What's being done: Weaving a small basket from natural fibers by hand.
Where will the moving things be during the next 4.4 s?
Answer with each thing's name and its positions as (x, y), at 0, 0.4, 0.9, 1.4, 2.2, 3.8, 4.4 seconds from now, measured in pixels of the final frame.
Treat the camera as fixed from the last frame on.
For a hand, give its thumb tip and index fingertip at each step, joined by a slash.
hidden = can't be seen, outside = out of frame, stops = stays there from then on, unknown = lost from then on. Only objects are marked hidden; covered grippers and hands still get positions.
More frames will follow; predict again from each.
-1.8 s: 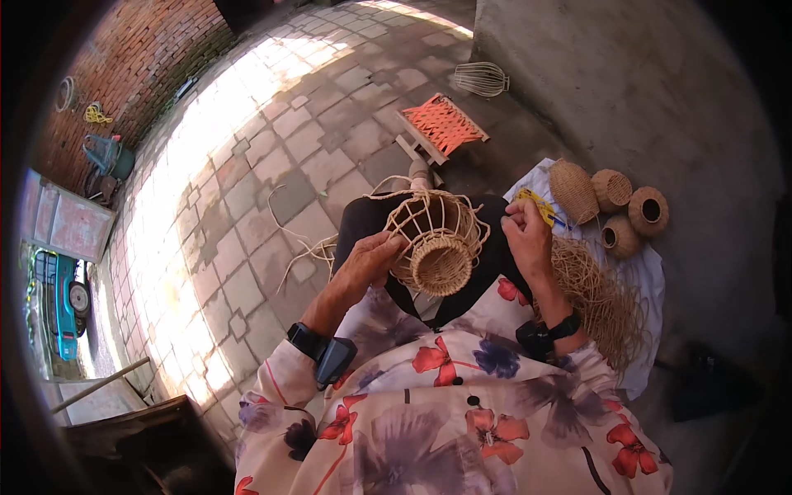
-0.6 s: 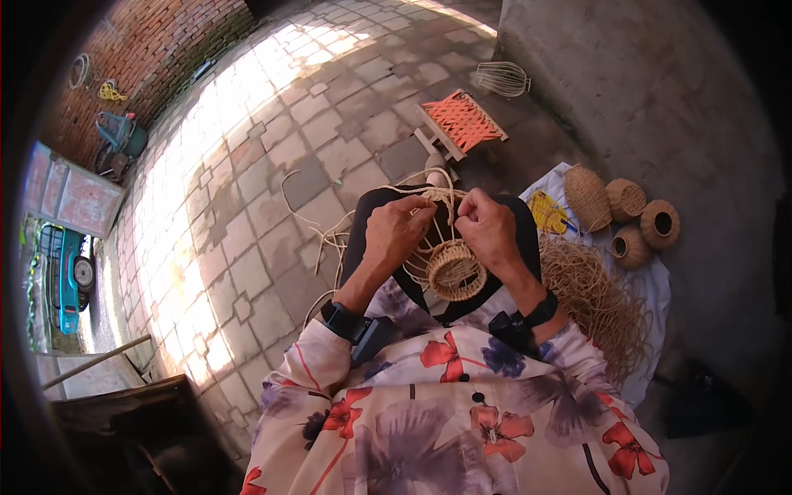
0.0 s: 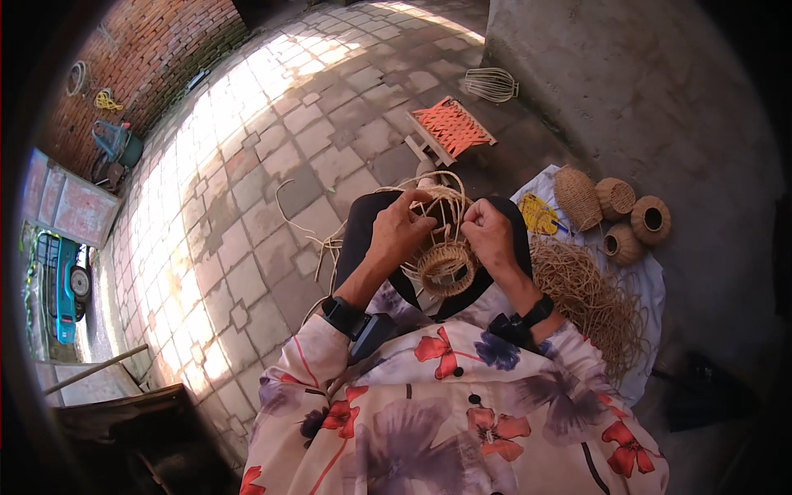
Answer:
long fiber weaving strand: (412, 186) (397, 242) (371, 238) (388, 231) (367, 224) (405, 219) (413, 224)
left hand: (426, 221)/(425, 206) (396, 249)/(393, 238) (345, 256)/(339, 237) (371, 241)/(367, 240) (342, 234)/(338, 237) (398, 223)/(395, 214) (412, 223)/(409, 224)

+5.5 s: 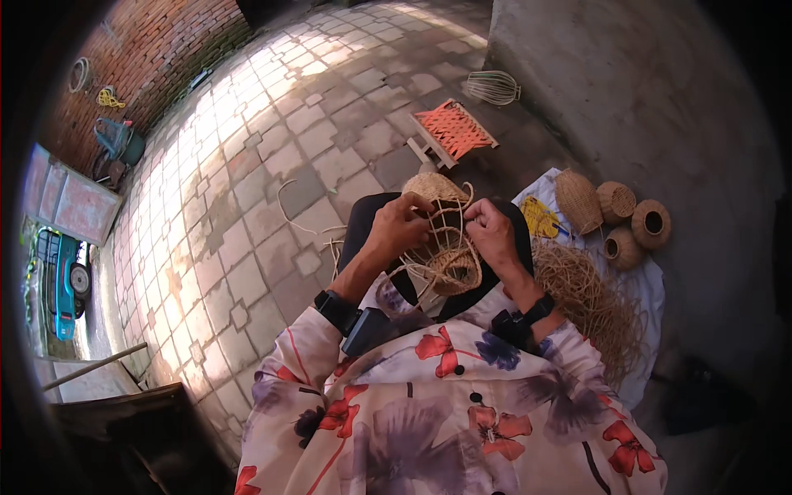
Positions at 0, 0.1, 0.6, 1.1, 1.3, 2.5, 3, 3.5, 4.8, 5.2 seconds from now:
long fiber weaving strand: (423, 223) (417, 223) (305, 255) (417, 242) (401, 227) (372, 233) (399, 188) (380, 237) (408, 186) (349, 248)
left hand: (423, 225)/(428, 217) (396, 229)/(394, 215) (202, 297)/(197, 284) (408, 244)/(403, 243) (376, 218)/(373, 222) (386, 228)/(393, 227) (424, 216)/(419, 202) (362, 257)/(360, 254) (422, 217)/(419, 205) (305, 276)/(295, 270)
right hand: (470, 224)/(471, 216) (468, 226)/(468, 219) (466, 227)/(467, 220) (467, 225)/(466, 221) (464, 223)/(464, 219) (470, 226)/(470, 223) (479, 233)/(481, 230) (486, 226)/(490, 222) (478, 233)/(479, 230) (477, 232)/(479, 229)

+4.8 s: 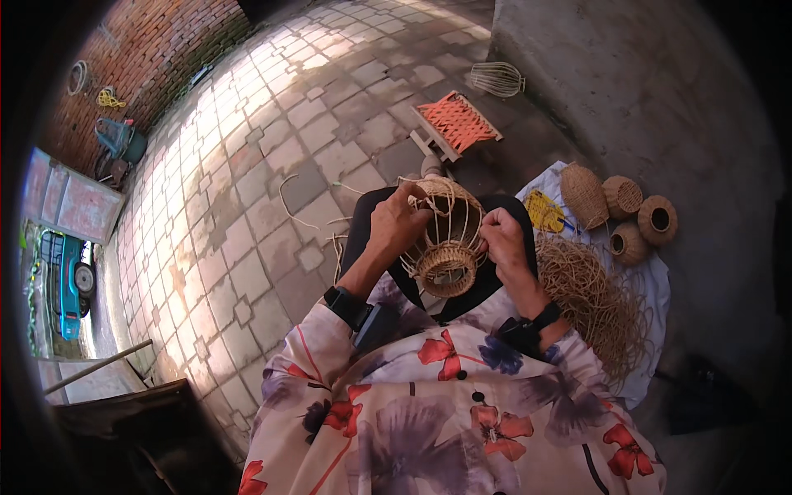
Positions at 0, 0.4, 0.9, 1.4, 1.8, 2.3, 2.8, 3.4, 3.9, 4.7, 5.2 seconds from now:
long fiber weaving strand: (408, 182) (350, 244) (390, 231) (275, 233) (338, 223) (371, 192) (407, 211) (423, 213) (405, 220) (415, 233) (421, 232)
left hand: (423, 213)/(420, 201) (306, 274)/(296, 267) (383, 232)/(381, 221) (240, 278)/(240, 279) (334, 229)/(337, 233) (426, 219)/(424, 215) (410, 216)/(409, 209) (421, 228)/(419, 226) (396, 224)/(389, 213) (406, 251)/(407, 241) (410, 251)/(415, 235)
right hand: (480, 229)/(482, 227) (479, 228)/(482, 225) (488, 199)/(490, 192) (483, 204)/(485, 197) (439, 212)/(439, 202) (469, 212)/(469, 210) (480, 207)/(481, 204) (482, 213)/(481, 212) (486, 222)/(486, 218) stops

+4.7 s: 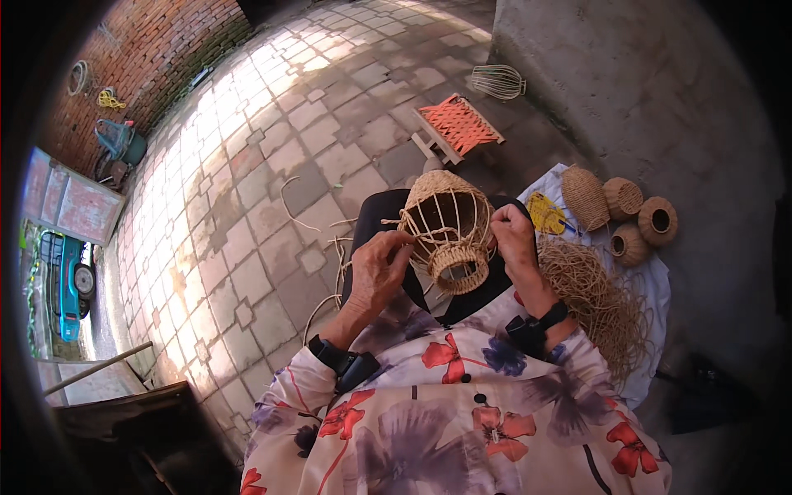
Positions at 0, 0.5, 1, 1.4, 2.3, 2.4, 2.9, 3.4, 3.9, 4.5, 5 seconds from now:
long fiber weaving strand: (421, 235) (427, 235) (430, 232) (434, 217) (437, 206) (432, 205) (421, 209) (412, 210) (432, 209) (317, 256) (414, 245)
left hand: (412, 253)/(413, 243) (415, 253)/(421, 237) (424, 255)/(428, 243) (422, 240)/(428, 231) (422, 232)/(420, 223) (418, 229)/(415, 218) (416, 219)/(414, 194) (413, 222)/(402, 206) (417, 225)/(428, 210) (226, 282)/(222, 274) (396, 253)/(394, 249)

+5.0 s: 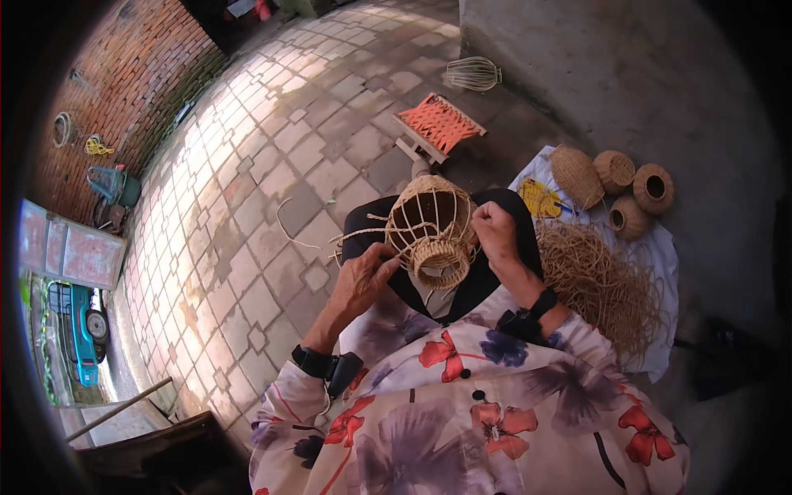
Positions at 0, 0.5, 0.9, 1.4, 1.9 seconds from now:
long fiber weaving strand: (406, 249) (401, 238) (382, 257) (385, 258) (393, 256)
left hand: (389, 259)/(387, 256) (390, 245)/(385, 242) (364, 268)/(362, 269) (365, 268)/(366, 269) (366, 264)/(367, 265)
right hand: (473, 219)/(472, 220) (474, 223)/(474, 223) (473, 223)/(473, 224) (480, 222)/(476, 217) (461, 244)/(452, 244)

